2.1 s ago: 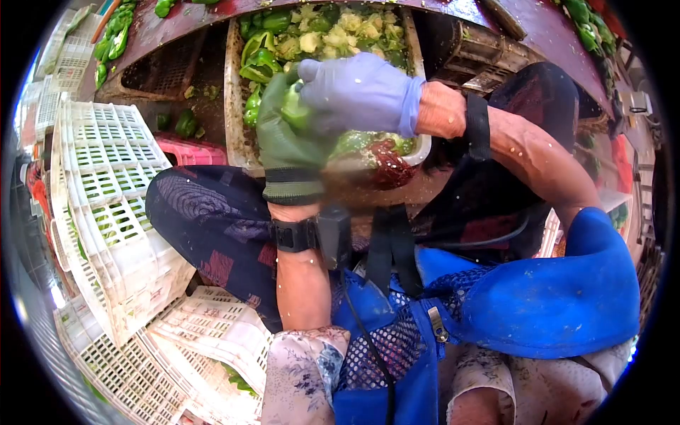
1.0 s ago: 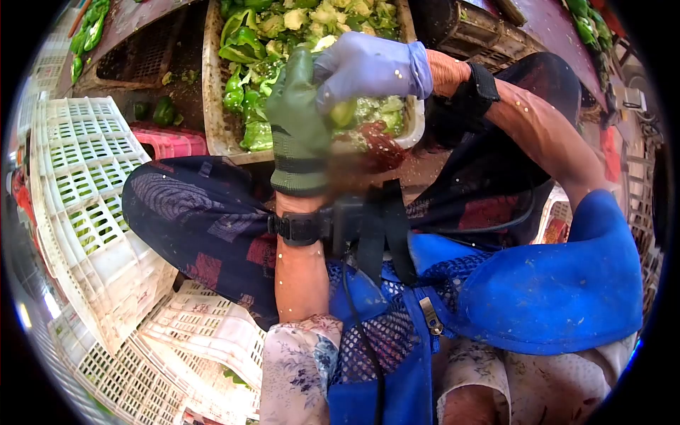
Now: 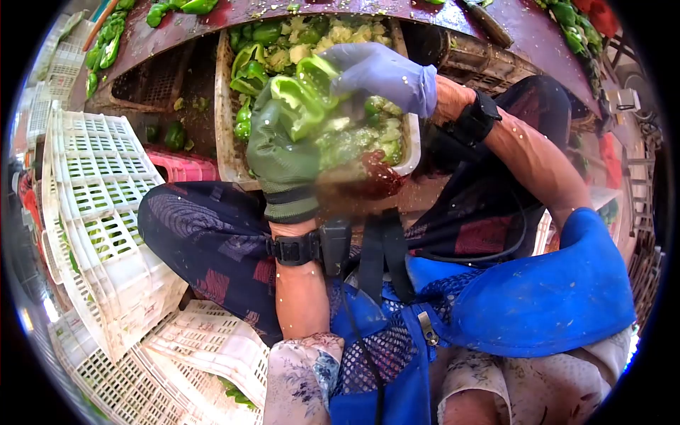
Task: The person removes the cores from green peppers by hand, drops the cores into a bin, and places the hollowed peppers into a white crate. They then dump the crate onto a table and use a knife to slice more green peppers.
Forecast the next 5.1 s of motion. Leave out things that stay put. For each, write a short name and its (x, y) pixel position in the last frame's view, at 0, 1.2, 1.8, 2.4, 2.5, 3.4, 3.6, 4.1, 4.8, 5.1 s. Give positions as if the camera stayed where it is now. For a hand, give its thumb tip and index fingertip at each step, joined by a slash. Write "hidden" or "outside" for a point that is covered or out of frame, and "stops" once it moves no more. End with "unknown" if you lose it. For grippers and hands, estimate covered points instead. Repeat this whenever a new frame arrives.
split green pepper: (304, 96) (259, 106) (308, 100) (310, 93) (310, 95) (300, 89) (305, 89) (323, 98) (313, 93) (301, 92)
green pepper wedge: hidden (328, 26) hidden hidden hidden hidden hidden hidden outside outside
left hand: (270, 105)/(280, 82) (262, 98)/(250, 85) (281, 84)/(284, 70) (301, 84)/(293, 72) (287, 85)/(290, 73) (307, 87)/(292, 62) (318, 91)/(299, 69) (315, 90)/(299, 70) (305, 96)/(298, 68) (285, 98)/(302, 65)
right hand: (329, 86)/(315, 69) (335, 38)/(309, 11) (327, 85)/(311, 72) (338, 91)/(338, 92) (339, 91)/(341, 92) (349, 123)/(328, 114) (354, 147)/(347, 133) (346, 81)/(354, 77) (370, 53)/(358, 46) outside

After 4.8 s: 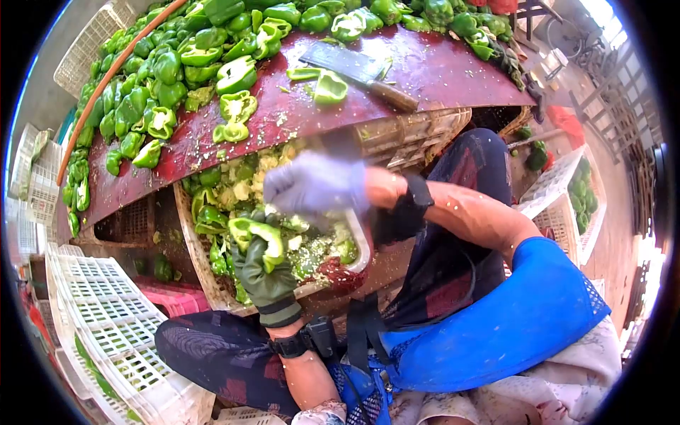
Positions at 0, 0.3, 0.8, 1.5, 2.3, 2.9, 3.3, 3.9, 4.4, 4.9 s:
split green pepper: (258, 238) (247, 245) (240, 206) (245, 230) hidden hidden hidden hidden hidden hidden
green pepper wedge: (330, 88) (315, 92) (275, 195) hidden hidden hidden hidden hidden hidden hidden
small green pepper piece: (231, 133) (231, 133) (231, 133) (231, 133) (226, 156) (256, 176) hidden hidden hidden hidden
cut green pepper half: (238, 106) (238, 106) (238, 106) (238, 106) (238, 106) (238, 106) (231, 114) (211, 244) (237, 227) (238, 220)
left hand: (253, 244)/(241, 219) (237, 255)/(241, 221) (245, 231)/(247, 203) (229, 231)/(234, 213) unknown
right hand: (287, 197)/(276, 193) (325, 89)/(325, 83) (290, 188)/(271, 163) (247, 172)/(240, 173) (243, 167)/(209, 141) (266, 163)/(248, 155) (246, 116)/(248, 107) (231, 227)/(240, 229) (256, 205)/(264, 209) (246, 165)/(244, 149)

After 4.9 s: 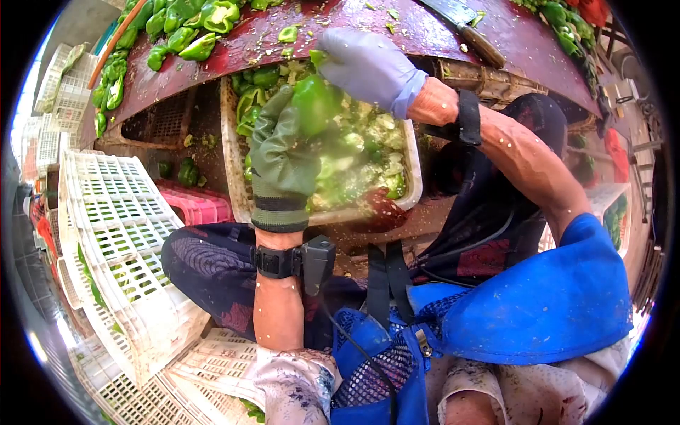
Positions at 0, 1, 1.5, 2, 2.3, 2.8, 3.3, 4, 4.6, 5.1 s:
cleaver with wooden handle: (459, 19) (397, 22) (365, 28) (408, 2) stops
cut green pepper half: (314, 103) (370, 36) (360, 45) (442, 68) (438, 58) (192, 201) hidden hidden hidden hidden
left hand: (286, 110)/(287, 88) (345, 44)/(340, 40) (339, 53)/(341, 41) (402, 82)/(388, 41) (326, 106)/(310, 83) (178, 177)/(158, 139) (80, 239)/(59, 208) outside outside (175, 19)/(161, 15)
right hand: (323, 60)/(324, 45) (450, 69)/(436, 27) (411, 51)/(398, 36) (388, 40)/(373, 41) (403, 17)/(377, 25) (298, 143)/(272, 96) outside outside outside outside

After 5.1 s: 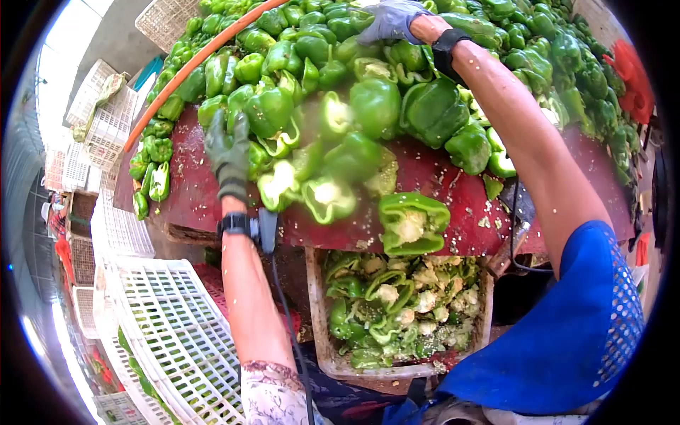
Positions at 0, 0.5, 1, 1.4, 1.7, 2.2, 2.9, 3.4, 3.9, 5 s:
left hand: (240, 125)/(220, 111) (309, 117)/(287, 96) (339, 129)/(344, 98) (226, 73)/(211, 84) (242, 82)/(245, 78) (223, 57)/(217, 62) (154, 164)/(164, 128) (555, 392)/(601, 367) unknown
right hand: (362, 37)/(376, 26) (392, 82)/(396, 55) (428, 102)/(419, 60) (429, 100)/(420, 63) (430, 97)/(426, 68) (433, 102)/(420, 70) (432, 96)/(422, 56) unknown

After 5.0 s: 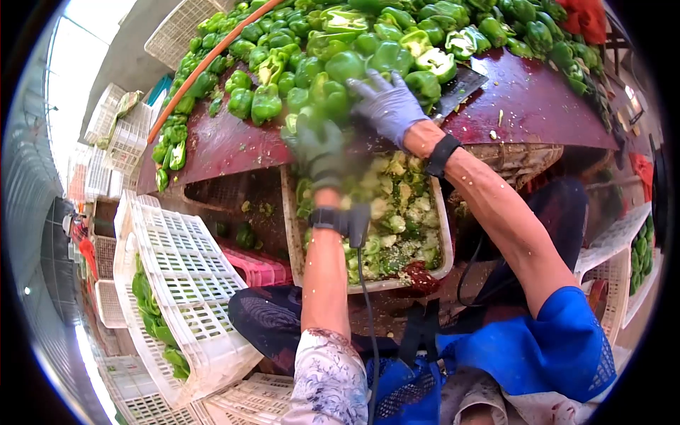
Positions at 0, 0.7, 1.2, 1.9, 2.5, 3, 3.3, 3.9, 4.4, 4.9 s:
cleaver with wooden handle: (459, 90) (459, 90) (461, 96) (477, 90) (475, 86) (498, 31) (366, 98) (306, 97) (238, 42) (233, 79)
open pepper half with pale core: (267, 69) (267, 69) (267, 69) (267, 69) (267, 69) (267, 69) (267, 69) (267, 69) (267, 69) (255, 84)
small whole green pepper: hidden hidden hidden hidden (233, 108) (279, 113) (273, 123) (243, 114) (226, 123) (209, 129)
left hand: (321, 122)/(300, 115) (266, 88)/(243, 88) (274, 105)/(269, 103) (234, 65)/(231, 61) (233, 96)/(232, 97) (303, 116)/(293, 106) (272, 109)/(270, 105) (257, 112)/(235, 104) (235, 118)/(220, 115) (213, 122)/(198, 129)
right hand: (379, 116)/(351, 106) (425, 121)/(425, 95) (437, 131)/(444, 113) (498, 121)/(489, 102) (492, 114)/(485, 99) (517, 73)/(520, 31) (408, 131)/(402, 110) (330, 117)/(328, 99) (249, 53)/(246, 45) (248, 61)/(235, 63)

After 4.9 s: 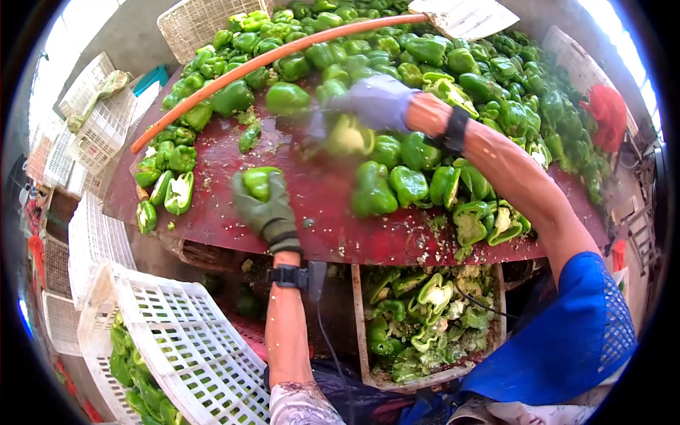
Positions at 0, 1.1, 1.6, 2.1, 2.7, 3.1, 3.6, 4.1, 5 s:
cleaver with wooden handle: (308, 115) (297, 113) (298, 96) (240, 140) (229, 116) (294, 93) (252, 103) (249, 140) (232, 167)
open pepper half with pale core: (348, 138) (324, 194) stops
small whole green pepper: (260, 182) (228, 185) (273, 174) (276, 174) (281, 175) (283, 176) (281, 178) (253, 193) (304, 197)
left hand: (271, 173)/(239, 174) (231, 176)/(211, 179) (282, 171)/(259, 155) (283, 174)/(262, 157) (290, 178)/(270, 156) (292, 179)/(273, 158) (287, 177)/(271, 159) (244, 185)/(244, 179) (319, 203)/(298, 177)
right hand: (357, 105)/(331, 96) (356, 107)/(323, 103) (352, 99)/(319, 83) (279, 124)/(254, 122) (259, 128)/(258, 121) (315, 113)/(316, 103) (270, 130)/(277, 120) (295, 160)/(291, 149) (276, 170)/(261, 161)

